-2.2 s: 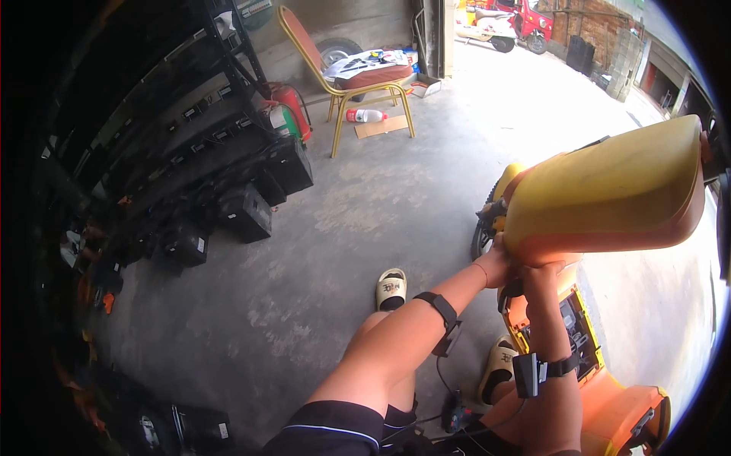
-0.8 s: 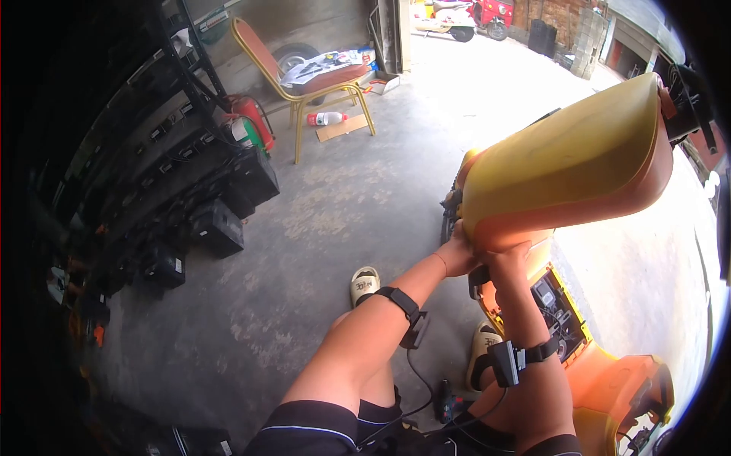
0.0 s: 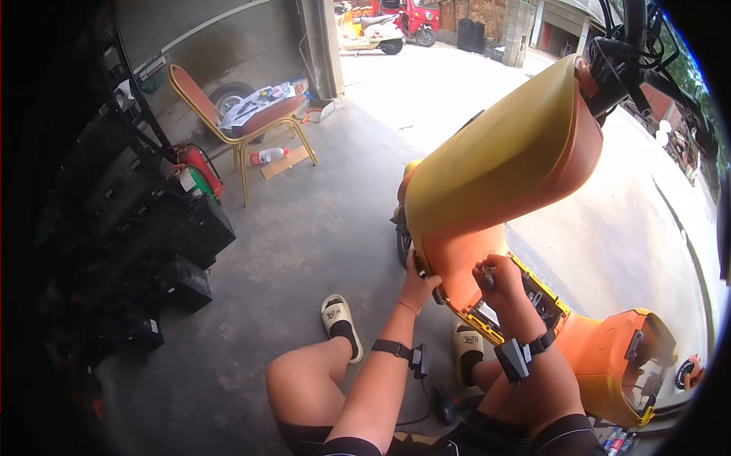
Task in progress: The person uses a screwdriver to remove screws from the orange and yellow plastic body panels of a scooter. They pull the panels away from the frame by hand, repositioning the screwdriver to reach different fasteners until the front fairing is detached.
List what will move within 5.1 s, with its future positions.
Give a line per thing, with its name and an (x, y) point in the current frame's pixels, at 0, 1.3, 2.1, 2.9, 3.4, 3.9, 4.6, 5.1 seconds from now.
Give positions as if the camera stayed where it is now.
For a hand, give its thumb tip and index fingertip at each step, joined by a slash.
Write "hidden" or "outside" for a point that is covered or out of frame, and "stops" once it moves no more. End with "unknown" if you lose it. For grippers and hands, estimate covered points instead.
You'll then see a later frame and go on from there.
long screwdriver with black handle: (488, 275) (480, 289) (462, 286) (456, 291) (458, 287) (458, 287) (478, 302) (478, 295)
left hand: (441, 278)/(417, 246) (450, 283)/(422, 252) (429, 266)/(425, 251) (425, 264)/(424, 249) (426, 264)/(423, 250) (426, 265)/(422, 250) (431, 270)/(429, 255) (421, 261)/(417, 239)
right hand: (485, 261)/(486, 260) (470, 277)/(469, 282) (451, 268)/(448, 283) (451, 269)/(445, 281) (451, 266)/(445, 280) (450, 268)/(445, 282) (476, 293)/(469, 298) (476, 285)/(469, 290)

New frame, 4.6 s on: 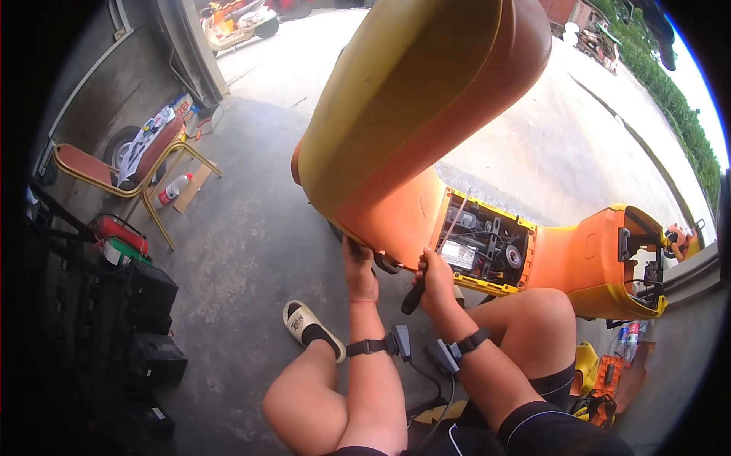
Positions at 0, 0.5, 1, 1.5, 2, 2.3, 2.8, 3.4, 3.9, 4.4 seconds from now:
long screwdriver with black handle: (434, 258) (431, 252) (435, 253) (414, 299) (406, 317) (402, 322) (400, 323) (398, 314) (404, 306) (407, 343)
left hand: (366, 246)/(358, 228) (349, 243)/(338, 217) (393, 242)/(347, 210) (391, 245)/(349, 214) (391, 246)/(349, 216) (388, 246)/(349, 217) (389, 244)/(350, 216) (389, 246)/(352, 217) stops
right hand: (427, 249)/(423, 257) (424, 242)/(419, 250) (428, 255)/(422, 273) (418, 303)/(422, 314) (406, 321)/(412, 330) (400, 328)/(408, 331) (401, 333)/(405, 332) (399, 339)/(405, 333) (409, 332)/(412, 323) (418, 359)/(419, 349)

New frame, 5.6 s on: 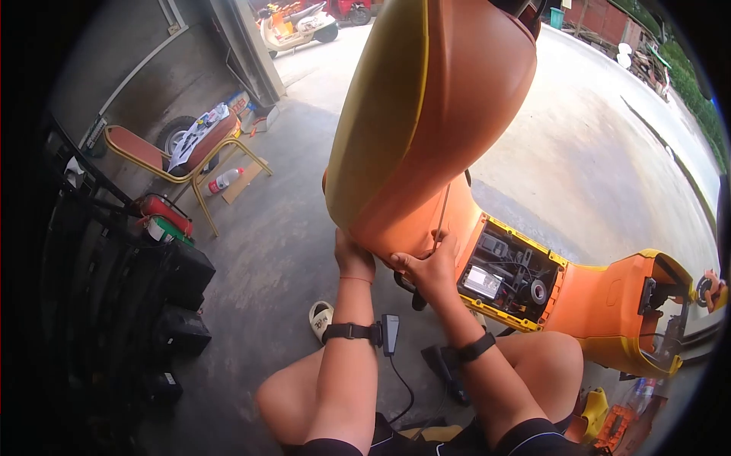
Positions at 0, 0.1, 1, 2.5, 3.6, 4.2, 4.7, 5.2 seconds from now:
long screwdriver with black handle: (434, 251) (437, 248) (431, 244) (425, 256) (436, 269) (426, 270) (443, 269) (458, 283)
left hand: (351, 219)/(359, 214) (348, 217)/(358, 208) (358, 204)/(363, 185) (341, 205)/(359, 198) (375, 227)/(385, 217) (375, 232)/(386, 223) (379, 234)/(395, 231) (388, 256)/(408, 246)
right hand: (391, 259)/(426, 244) (395, 255)/(442, 228) (396, 256)/(440, 211) (390, 257)/(435, 212) (405, 264)/(449, 237) (402, 263)/(428, 236) (430, 259)/(443, 253) (456, 258)/(457, 262)

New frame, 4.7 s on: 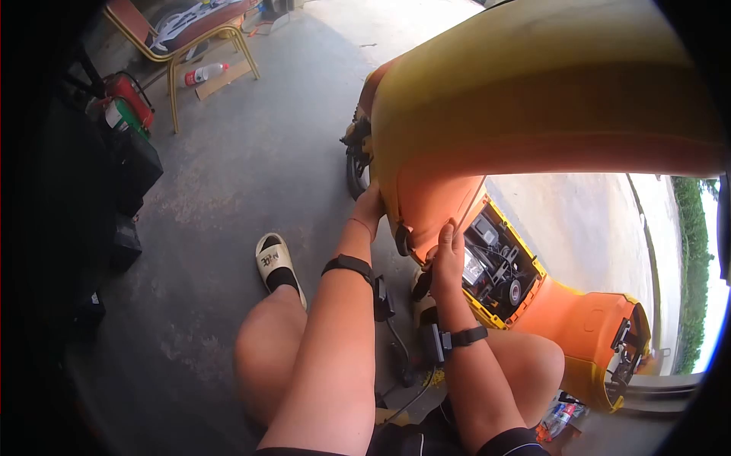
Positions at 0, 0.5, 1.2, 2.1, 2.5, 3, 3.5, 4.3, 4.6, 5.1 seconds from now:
long screwdriver with black handle: (447, 241) (450, 259) (435, 253) (435, 253) (421, 254) (426, 246) (420, 248) (424, 248) (420, 252) (428, 255)
left hand: (386, 176)/(401, 179) (384, 205)/(411, 201) (386, 215)/(407, 209) (380, 192)/(401, 191) (391, 190)/(408, 194) (411, 180)/(423, 185) (409, 175)/(424, 183) (401, 177)/(419, 178) (396, 173)/(413, 177) (391, 176)/(408, 184)
right hand: (441, 226)/(448, 222) (458, 233)/(455, 236) (442, 228)/(433, 227) (447, 229)/(434, 229) (446, 220)/(431, 231) (433, 222)/(427, 228) (428, 225)/(422, 222) (431, 226)/(425, 228) stops

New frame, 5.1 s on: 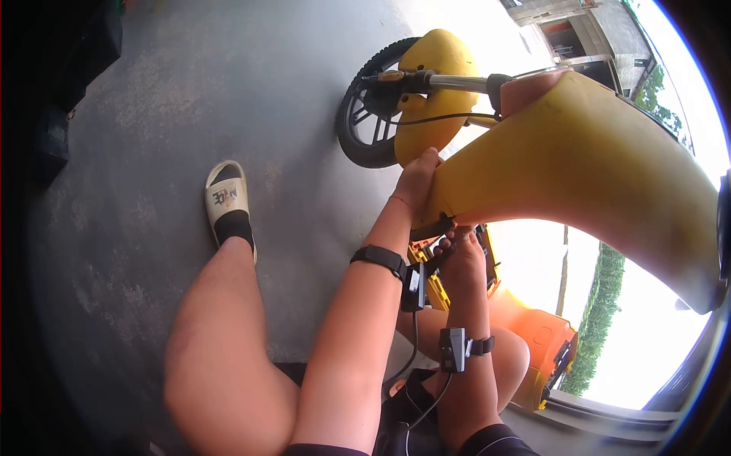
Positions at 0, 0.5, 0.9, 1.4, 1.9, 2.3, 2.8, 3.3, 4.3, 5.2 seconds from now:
long screwdriver with black handle: (450, 251) (458, 249) (477, 244) (476, 239) (471, 241) (473, 240) (476, 244) (484, 287) (509, 303) (493, 257)
left hand: (433, 152)/(446, 167) (436, 161)/(428, 163) (425, 148)/(439, 149) (422, 160)/(428, 155) (426, 166)/(425, 156) (446, 177)/(437, 158) (451, 184)/(437, 174) (415, 157)/(432, 177) (408, 185)/(418, 181) (395, 195)/(402, 196)
right hand: (469, 223)/(454, 224) (470, 220)/(457, 226) (465, 222)/(462, 229) (459, 218)/(469, 228) (458, 217)/(464, 228) (459, 218)/(463, 227) (459, 224)/(466, 229) (475, 275)/(469, 288) (509, 296)/(499, 284) (500, 252)/(489, 233)

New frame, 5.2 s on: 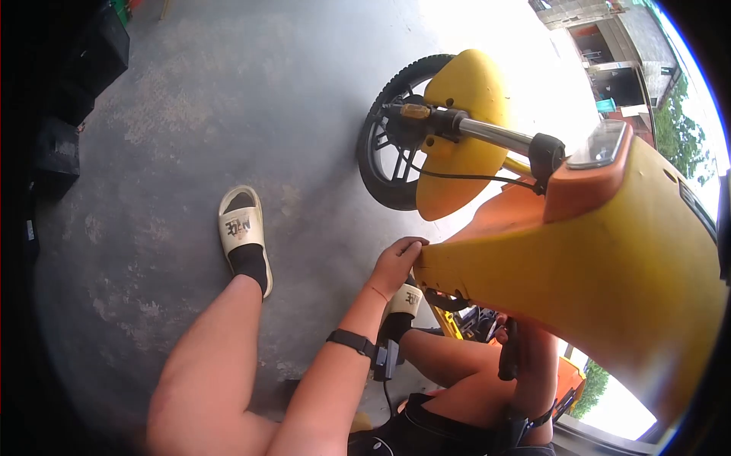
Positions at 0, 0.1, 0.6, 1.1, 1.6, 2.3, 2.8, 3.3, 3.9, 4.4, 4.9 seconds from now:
long screwdriver with black handle: (511, 331) (505, 337) hidden hidden hidden (529, 358) (545, 349) (536, 355) (523, 414) (486, 420) (475, 406)
left hand: (417, 245)/(425, 243) (419, 244)/(427, 243) (421, 252)/(428, 243) (422, 260)/(429, 243) (426, 259)/(433, 242) (456, 285)/(454, 267) (455, 268)/(454, 260) (441, 251)/(440, 245) (428, 231)/(424, 228) (429, 232)/(432, 234) (430, 238)/(434, 238)
right hand: (518, 328)/(512, 301) (517, 334)/(512, 304) (548, 306)/(544, 292) (545, 299)/(538, 297) (522, 318)/(516, 308) (547, 352)/(542, 327) (565, 346)/(553, 327) (550, 347)/(542, 337) (523, 425)/(527, 397) (484, 445)/(478, 413) (477, 414)/(474, 392)

